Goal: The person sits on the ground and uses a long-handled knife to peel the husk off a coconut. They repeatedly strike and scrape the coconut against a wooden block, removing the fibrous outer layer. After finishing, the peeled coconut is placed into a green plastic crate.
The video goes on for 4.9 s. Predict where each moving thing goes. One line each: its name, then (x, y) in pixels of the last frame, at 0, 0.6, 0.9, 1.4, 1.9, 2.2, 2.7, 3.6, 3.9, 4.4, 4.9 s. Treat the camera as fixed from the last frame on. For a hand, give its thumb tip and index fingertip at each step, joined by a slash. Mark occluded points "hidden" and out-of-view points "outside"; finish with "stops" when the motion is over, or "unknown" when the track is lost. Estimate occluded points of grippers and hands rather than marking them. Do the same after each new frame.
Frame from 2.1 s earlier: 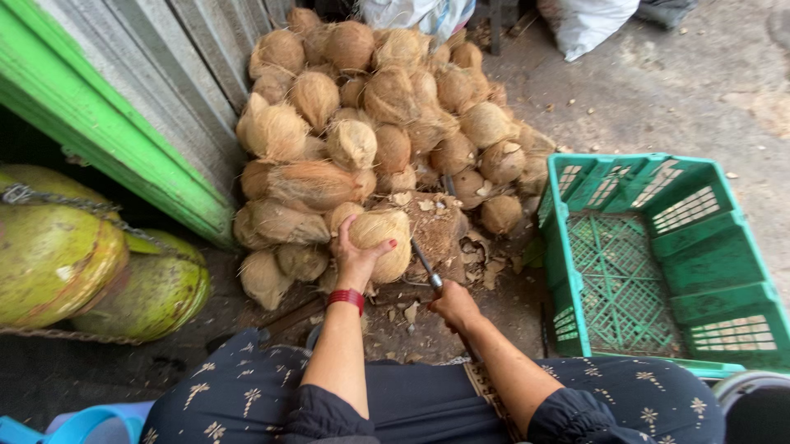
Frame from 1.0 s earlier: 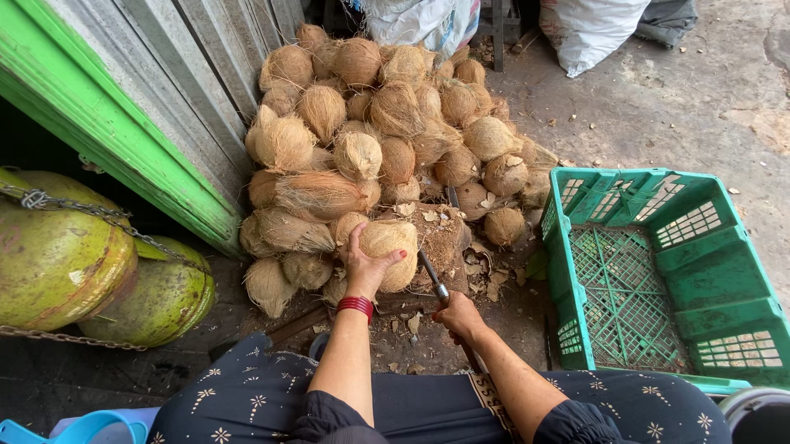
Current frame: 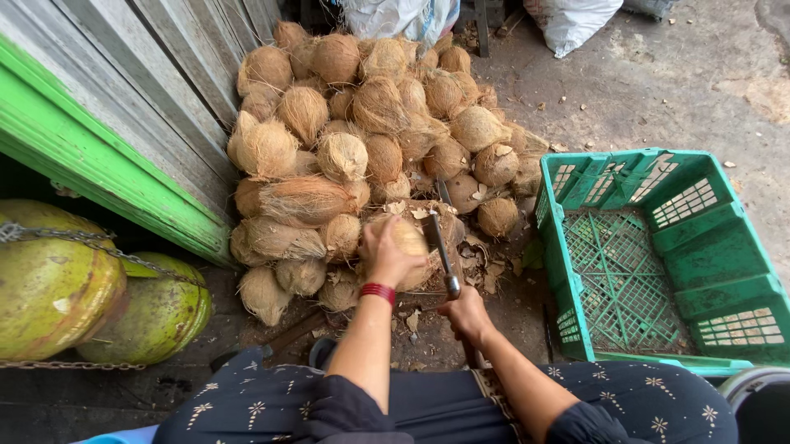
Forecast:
tan husked coconut: (401, 252) (396, 260) (402, 257) (382, 267) (365, 269) (368, 267) (369, 267) (373, 245) (362, 240) (372, 259) (380, 267)
long-handled knife: (452, 285) (446, 294) (475, 248) (442, 295) (422, 293) (437, 281) (434, 276) (433, 285) (450, 275) (421, 292) (443, 287)
left hand: (425, 267)/(395, 220) (416, 276)/(396, 227) (422, 280)/(397, 225) (396, 257)/(365, 226) (370, 256)/(329, 237) (383, 254)/(341, 235) (360, 268)/(339, 244) (340, 259)/(349, 237) (344, 252)/(333, 227) (384, 277)/(345, 233) (403, 291)/(366, 233)
right hand: (437, 310)/(440, 307) (435, 315)/(437, 316) (454, 272)/(455, 274) (435, 316)/(436, 315) (415, 319)/(416, 317) (413, 292)/(414, 295) (428, 287)/(428, 294) (431, 309)/(434, 310) (452, 296)/(450, 293) (414, 315)/(416, 310) (427, 293)/(428, 295)

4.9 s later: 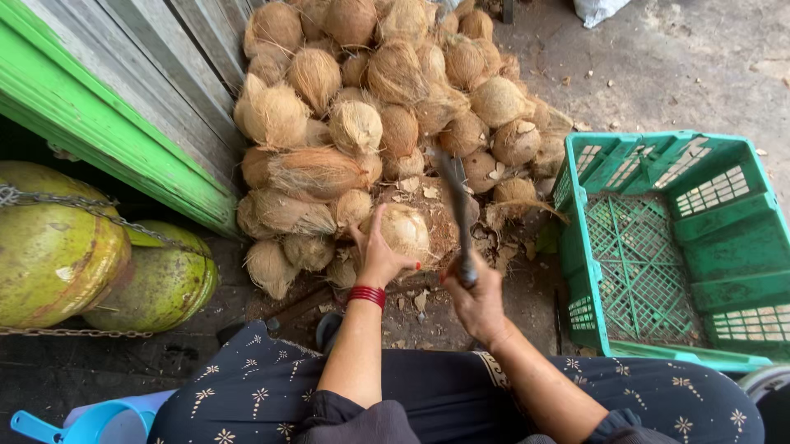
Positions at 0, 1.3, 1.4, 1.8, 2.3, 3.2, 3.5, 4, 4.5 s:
long-handled knife: (467, 265) (469, 255) (440, 275) (437, 268) (448, 276) (432, 279) (430, 281) (450, 255) (431, 275)
right hand: (450, 270)/(451, 273) (445, 269)/(448, 272) (437, 297)/(436, 295) (437, 295)/(438, 291) (431, 288)/(439, 282) (426, 309)/(431, 304) (430, 310)/(430, 299) (444, 290)/(446, 285) (427, 296)/(430, 286)

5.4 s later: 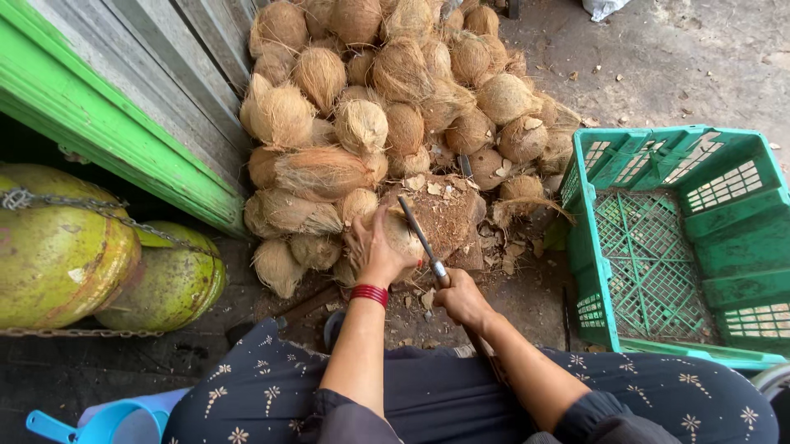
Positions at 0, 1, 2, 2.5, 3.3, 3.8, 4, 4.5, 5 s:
long-handled knife: (438, 269) (444, 281) (442, 282) (449, 274) (440, 281) (450, 275) (457, 278) (446, 279) (454, 277)
left hand: (417, 269)/(380, 208) (413, 269)/(377, 208) (397, 252)/(357, 212) (400, 250)/(360, 217) (423, 266)/(386, 212) stops

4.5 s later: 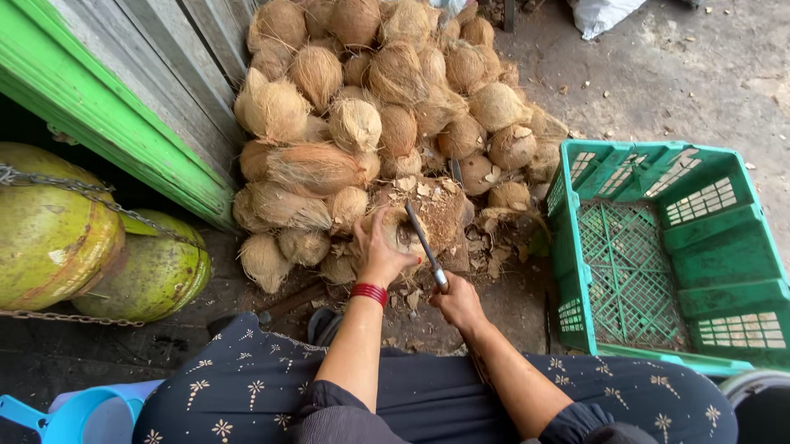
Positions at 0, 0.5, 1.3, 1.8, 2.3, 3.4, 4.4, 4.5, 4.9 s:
left hand: (417, 261)/(384, 205) (420, 263)/(385, 211) (413, 265)/(384, 209) (399, 257)/(377, 205) (411, 266)/(381, 206) (418, 266)/(391, 212) (410, 268)/(378, 213) stops

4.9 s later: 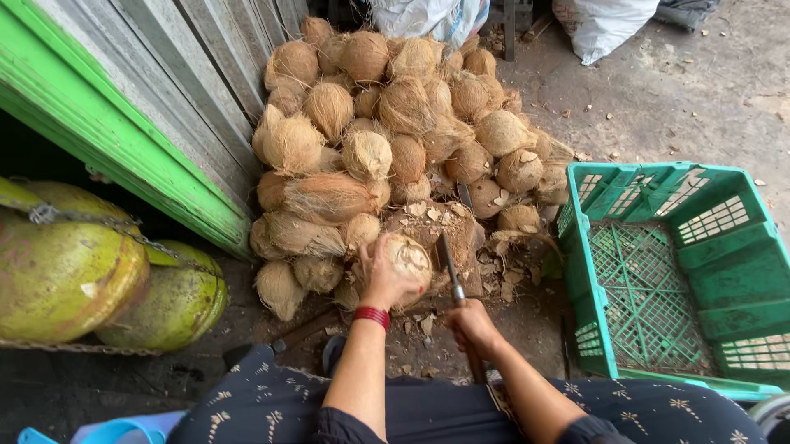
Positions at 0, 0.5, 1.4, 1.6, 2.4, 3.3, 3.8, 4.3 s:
tan husked coconut: (402, 268) (397, 274) (402, 262) (400, 260) (384, 255) stops
long-handled knife: (458, 292) (445, 304) (442, 288) (428, 285) (425, 275) (427, 279) (421, 270) (424, 283)
left hand: (420, 294)/(389, 241) (418, 291)/(389, 231) (405, 300)/(375, 242) (395, 294)/(365, 244) (410, 275)/(413, 271) (365, 257)/(358, 252) (400, 259)/(392, 251) (476, 294)/(468, 268)
right hand: (443, 324)/(447, 320) (439, 329)/(439, 324) (432, 307)/(439, 310) (428, 305)/(438, 303) (421, 282)/(441, 283) (427, 291)/(443, 293) (414, 278)/(433, 277) (422, 297)/(437, 298)

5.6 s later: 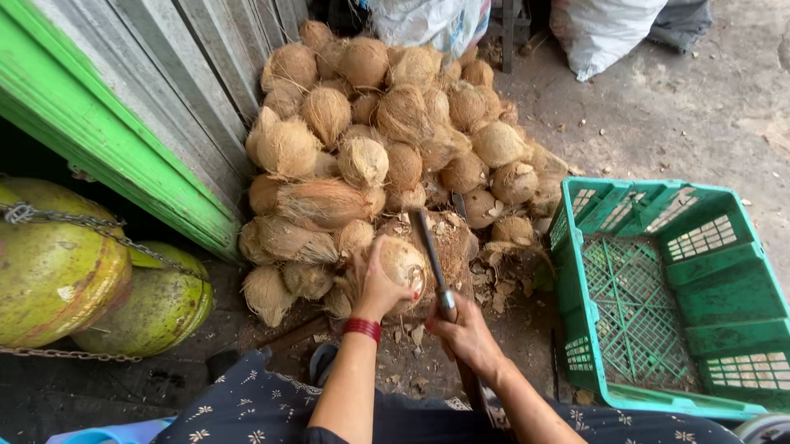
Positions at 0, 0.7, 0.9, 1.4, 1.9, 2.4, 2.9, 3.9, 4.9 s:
tan husked coconut: (396, 273) (396, 269) (392, 262) (388, 280) (391, 279) (390, 285) (389, 282) (384, 274) (384, 288)
long-handled knife: (446, 300) (438, 304) (442, 299) (433, 313) (436, 315) (445, 318) (435, 323) (426, 311) (443, 317)
left hand: (413, 299)/(386, 241) (420, 290)/(392, 232) (414, 287)/(388, 232) (411, 306)/(384, 244) (411, 307)/(385, 248) (412, 309)/(381, 252) (414, 304)/(377, 251) (408, 303)/(366, 246) (413, 298)/(369, 243)
right hand: (435, 326)/(440, 325) (436, 330)/(435, 325) (435, 331)/(437, 325) (427, 347)/(431, 338) (431, 338)/(435, 334) (437, 328)/(443, 327) (429, 330)/(430, 327) (428, 340)/(423, 331) (432, 342)/(436, 336)

